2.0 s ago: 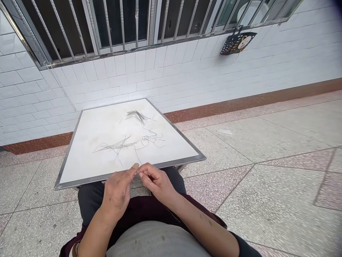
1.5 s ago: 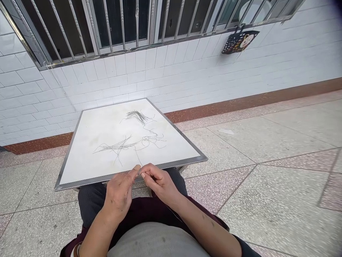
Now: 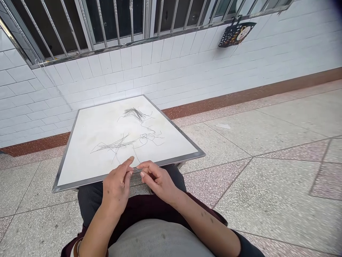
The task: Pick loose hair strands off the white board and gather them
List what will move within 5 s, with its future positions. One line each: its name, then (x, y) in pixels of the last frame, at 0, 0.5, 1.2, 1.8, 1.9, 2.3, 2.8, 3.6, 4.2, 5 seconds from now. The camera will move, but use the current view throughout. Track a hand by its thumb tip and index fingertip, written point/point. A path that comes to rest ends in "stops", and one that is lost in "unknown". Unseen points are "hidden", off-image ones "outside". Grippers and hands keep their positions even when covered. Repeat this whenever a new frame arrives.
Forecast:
thin dark hair strand: (137, 168) (136, 168) (134, 168) (129, 170) (128, 171) (126, 172) (127, 169) (128, 156) (129, 119) hidden
left hand: (130, 171)/(134, 159) (130, 168)/(131, 155) (132, 166)/(130, 154) (123, 163)/(121, 152) (118, 161)/(115, 151) (106, 156)/(101, 147) (116, 159)/(113, 149) (110, 156)/(108, 149) (98, 163)/(97, 159) (99, 164)/(97, 159)
right hand: (141, 174)/(138, 171) (139, 172)/(137, 172) (137, 170)/(136, 171) (136, 177)/(135, 180) (137, 180)/(137, 184) (148, 186)/(148, 193) (135, 176)/(131, 175) (143, 158)/(140, 160) (136, 126)/(137, 126) (138, 153)/(138, 154)

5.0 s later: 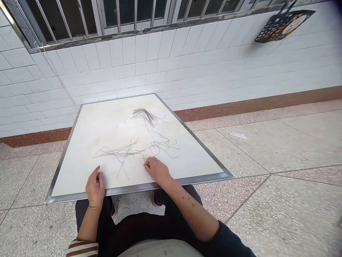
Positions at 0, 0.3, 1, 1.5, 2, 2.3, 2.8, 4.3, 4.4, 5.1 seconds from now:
thin dark hair strand: (146, 164) (150, 164) (144, 180) (144, 204) (149, 236) (150, 249) (157, 249) (159, 246) (161, 250) (152, 245)
left hand: (100, 174)/(99, 167) (99, 175)/(99, 167) (112, 176)/(112, 165) (126, 197)/(125, 182) (129, 207)/(129, 190) (136, 208)/(139, 191) (145, 209)/(143, 190) (136, 204)/(131, 185) (135, 204)/(130, 185) (120, 198)/(115, 180)
right hand: (147, 164)/(147, 165) (152, 160)/(152, 162) (152, 182)/(154, 185) (154, 196)/(147, 187) (151, 200)/(144, 191) (146, 211)/(140, 206) (149, 213)/(143, 213) (149, 218)/(147, 219) (150, 219)/(148, 220) (156, 221)/(156, 228)

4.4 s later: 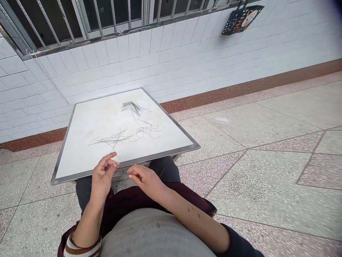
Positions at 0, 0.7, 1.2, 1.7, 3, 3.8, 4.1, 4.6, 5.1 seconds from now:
thin dark hair strand: (124, 169) (122, 169) (122, 165) (123, 153) hidden hidden hidden hidden hidden
thin dark hair strand: hidden hidden hidden hidden (117, 145) (120, 144) (122, 147) (129, 145) (124, 157)
left hand: (117, 162)/(115, 153) (107, 160)/(104, 152) (114, 160)/(112, 150) (98, 152)/(99, 148) (93, 157)/(95, 154) (101, 157)/(96, 152) (128, 163)/(129, 153) (116, 156)/(116, 149) (128, 163)/(122, 152)
right hand: (131, 175)/(129, 175) (135, 176)/(135, 180) (129, 170)/(127, 168) (135, 159)/(134, 161) (123, 130)/(122, 131) (127, 145)/(126, 146) (128, 143)/(128, 144) (135, 139)/(137, 142) (128, 152)/(126, 151)

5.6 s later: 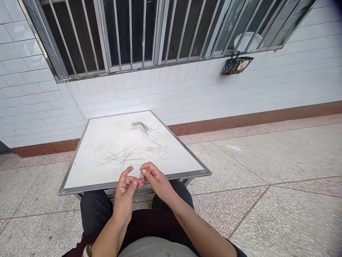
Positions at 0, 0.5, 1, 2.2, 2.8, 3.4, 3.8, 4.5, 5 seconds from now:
thin dark hair strand: (140, 185) (157, 188) (161, 185) (155, 181) (153, 197) (157, 192) (147, 184) (154, 202) (140, 179)
left hand: (135, 178)/(132, 167) (140, 190)/(139, 173) (122, 181)/(122, 167) (118, 174)/(117, 159) (138, 177)/(140, 163) (136, 179)/(141, 161) (132, 178)/(139, 163) (136, 178)/(142, 165) (136, 176)/(138, 161)
right hand: (142, 169)/(140, 171) (150, 180)/(144, 183) (154, 175)/(147, 177) (153, 173)/(145, 173) (145, 178)/(139, 179) (148, 179)/(141, 181) (146, 181)/(139, 179) (145, 178)/(142, 181) (142, 179)/(140, 182)

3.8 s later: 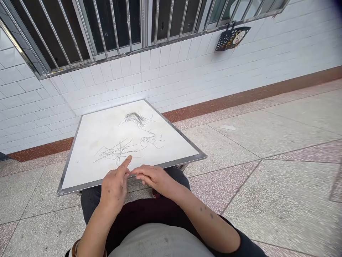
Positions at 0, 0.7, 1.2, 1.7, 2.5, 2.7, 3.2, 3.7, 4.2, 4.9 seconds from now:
thin dark hair strand: (140, 178) (148, 195) (133, 174) (130, 171) (128, 174) (127, 176) (124, 181) (120, 176) (121, 179) (125, 172)
left hand: (124, 174)/(130, 158) (129, 173)/(133, 159) (128, 172)/(128, 156) (124, 170)/(123, 155) (118, 171)/(123, 157) (116, 172)/(122, 158) (93, 167)/(94, 152) (102, 171)/(101, 156) (103, 172)/(104, 157) (102, 175)/(105, 159)
right hand: (138, 176)/(131, 174) (138, 172)/(135, 175) (135, 173)/(134, 176) (135, 174)/(132, 171) (135, 180)/(129, 178) (136, 181)/(130, 180) (150, 186)/(148, 188) (133, 178)/(130, 175) (136, 185)/(132, 183) (144, 177)/(139, 172)

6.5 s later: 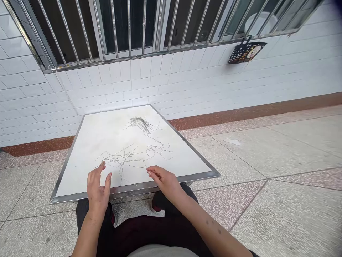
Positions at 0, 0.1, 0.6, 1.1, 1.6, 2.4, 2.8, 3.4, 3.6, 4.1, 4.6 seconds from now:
thin dark hair strand: (136, 166) (133, 168) (134, 179) (142, 196) (161, 228) (134, 189) (128, 183) (136, 131) (138, 127) hidden hidden
left hand: (110, 174)/(106, 162) (115, 174)/(112, 161) (122, 183)/(124, 169) (128, 194)/(132, 179) (129, 197)/(131, 182) (112, 188)/(113, 173) (107, 180)/(102, 167) (101, 178)/(100, 171) stops
right hand: (151, 172)/(147, 172) (148, 175)/(144, 175) (145, 189)/(139, 183) (140, 192)/(132, 191) (140, 196)/(132, 195) (147, 191)/(142, 189) (146, 190)/(141, 188) (141, 139)/(142, 139) (142, 135)/(143, 134) (128, 150)/(125, 151) (130, 151)/(124, 150)

